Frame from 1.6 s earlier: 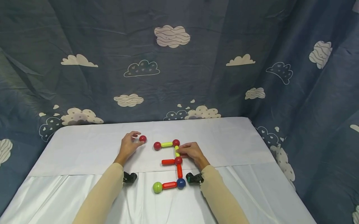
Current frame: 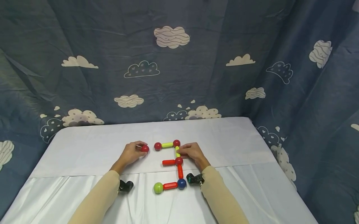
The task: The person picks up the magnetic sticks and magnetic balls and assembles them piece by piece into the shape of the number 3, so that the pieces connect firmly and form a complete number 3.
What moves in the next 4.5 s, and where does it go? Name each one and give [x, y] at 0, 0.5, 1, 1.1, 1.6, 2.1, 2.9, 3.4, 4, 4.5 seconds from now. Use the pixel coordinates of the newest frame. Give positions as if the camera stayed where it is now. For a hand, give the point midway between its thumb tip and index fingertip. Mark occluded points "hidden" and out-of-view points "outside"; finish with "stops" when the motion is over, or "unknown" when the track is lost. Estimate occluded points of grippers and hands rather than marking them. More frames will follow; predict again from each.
red magnetic ball: [145, 149] [150, 155] [153, 160] [154, 161] [156, 163] stops
left hand: [152, 149] [156, 154] [160, 160] [160, 160] [162, 162] [164, 163] [162, 150] [162, 145] stops

